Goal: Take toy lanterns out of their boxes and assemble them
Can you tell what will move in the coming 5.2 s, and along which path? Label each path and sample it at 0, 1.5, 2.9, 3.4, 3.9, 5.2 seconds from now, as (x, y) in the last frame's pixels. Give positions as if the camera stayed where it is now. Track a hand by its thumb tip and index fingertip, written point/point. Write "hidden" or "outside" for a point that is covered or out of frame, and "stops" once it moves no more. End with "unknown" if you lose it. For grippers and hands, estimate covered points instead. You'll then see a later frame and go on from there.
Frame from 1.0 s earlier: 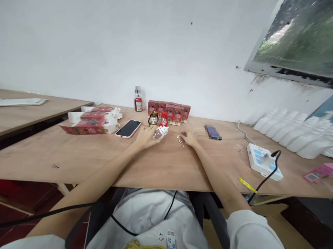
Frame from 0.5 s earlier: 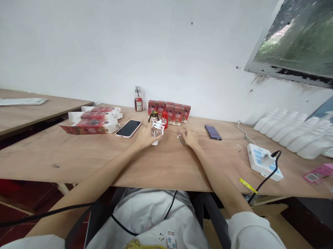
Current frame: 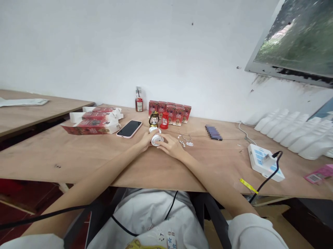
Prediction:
white toy lantern: (156, 137) (154, 132) stops
left hand: (160, 129)/(159, 134) (155, 126)/(154, 127) (156, 126)/(154, 127) (155, 126)/(154, 127) (152, 126)/(157, 129) (156, 126)/(158, 130)
right hand: (158, 147)/(155, 143) (171, 133)/(170, 133) (174, 136)/(173, 136) (175, 137)/(173, 137) (157, 139)/(155, 134) (160, 137)/(156, 134)

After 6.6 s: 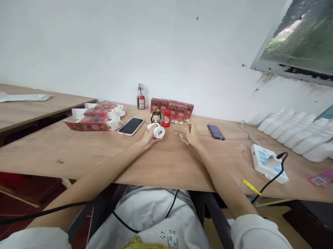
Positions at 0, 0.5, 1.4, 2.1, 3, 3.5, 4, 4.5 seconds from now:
white toy lantern: (157, 131) (158, 131) (162, 128) (165, 130) stops
left hand: (157, 124)/(159, 127) (158, 125)/(159, 128) (161, 123)/(164, 125) (166, 124)/(169, 127) (172, 126)/(170, 128) (171, 125)/(170, 128) (168, 125)/(169, 129) (166, 124)/(167, 126)
right hand: (189, 128)/(186, 126) (190, 135)/(189, 135) (168, 132)/(164, 130) (171, 133)/(166, 130) (171, 134)/(171, 136) (171, 134)/(170, 135) (170, 135)/(167, 135) (176, 133)/(174, 132)

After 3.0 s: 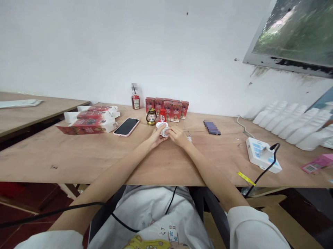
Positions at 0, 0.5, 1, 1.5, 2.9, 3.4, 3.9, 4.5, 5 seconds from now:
white toy lantern: (163, 129) (162, 129) (162, 129) (162, 129) (155, 121) stops
left hand: (167, 124)/(166, 127) (166, 124)/(165, 127) (163, 124)/(165, 127) (161, 123)/(162, 125) (164, 123)/(150, 116) (161, 122)/(150, 119) stops
right hand: (167, 133)/(167, 135) (166, 133)/(166, 134) (166, 134)/(163, 134) (172, 131)/(170, 130) (177, 137)/(170, 134) (176, 136)/(172, 136) (176, 134)/(176, 132) (176, 133)/(177, 132) (174, 133)/(177, 135)

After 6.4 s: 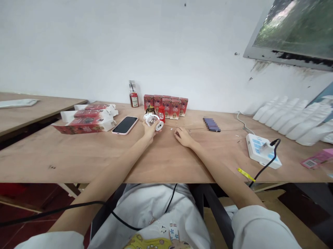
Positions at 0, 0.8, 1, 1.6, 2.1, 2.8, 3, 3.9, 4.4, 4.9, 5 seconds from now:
white toy lantern: (153, 121) (166, 123) (164, 123) (167, 125) (163, 124) (171, 131) (175, 136) (147, 116) (149, 119) stops
left hand: (160, 120)/(150, 118) (166, 126)/(164, 121) (166, 123)/(160, 115) (171, 129)/(167, 125) (157, 118)/(155, 121) (170, 131)/(171, 129) (173, 140)/(175, 132) (142, 119)/(142, 117) (144, 124)/(140, 121) (148, 131)/(149, 129) (149, 132)/(150, 130)
right hand: (176, 135)/(175, 135) (170, 126)/(175, 115) (169, 127)/(170, 120) (166, 131)/(169, 125) (169, 125)/(170, 122) (182, 120)/(181, 122) (180, 121)/(179, 123) (163, 136)/(163, 126) (163, 137)/(160, 129) (179, 113)/(177, 100) (178, 113)/(178, 99)

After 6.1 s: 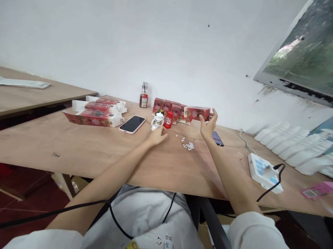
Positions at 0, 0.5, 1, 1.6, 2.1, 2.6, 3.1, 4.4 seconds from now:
red lantern box: (198, 114) (175, 126) (174, 125) (168, 130) (168, 130) (171, 130) (170, 128) (160, 111)
black toy lantern: hidden hidden hidden hidden hidden hidden (190, 128) (203, 142)
right hand: (200, 116)/(211, 109) (187, 129)/(189, 122) (189, 129)/(188, 123) (189, 132)/(183, 130) (179, 134)/(179, 137) (183, 131)/(182, 133) (205, 125)/(200, 126) (209, 130)/(210, 129)

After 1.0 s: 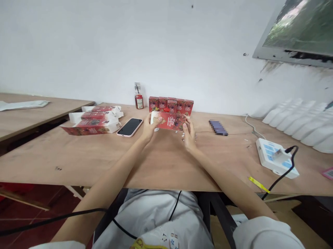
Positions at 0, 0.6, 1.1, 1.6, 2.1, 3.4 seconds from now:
red lantern box: (170, 121) (164, 127) (165, 127) (168, 127) (167, 125) (155, 109)
black toy lantern: hidden hidden hidden hidden (191, 122) (206, 134)
left hand: (162, 118)/(159, 115) (154, 124)/(155, 125) (156, 124)/(154, 124) (158, 128)/(156, 121) (159, 125)/(155, 122) (143, 115)/(155, 121)
right hand: (184, 123)/(183, 117) (186, 127)/(180, 125) (177, 130)/(178, 133) (180, 126)/(180, 129) (203, 116)/(198, 118) (208, 120)/(209, 119)

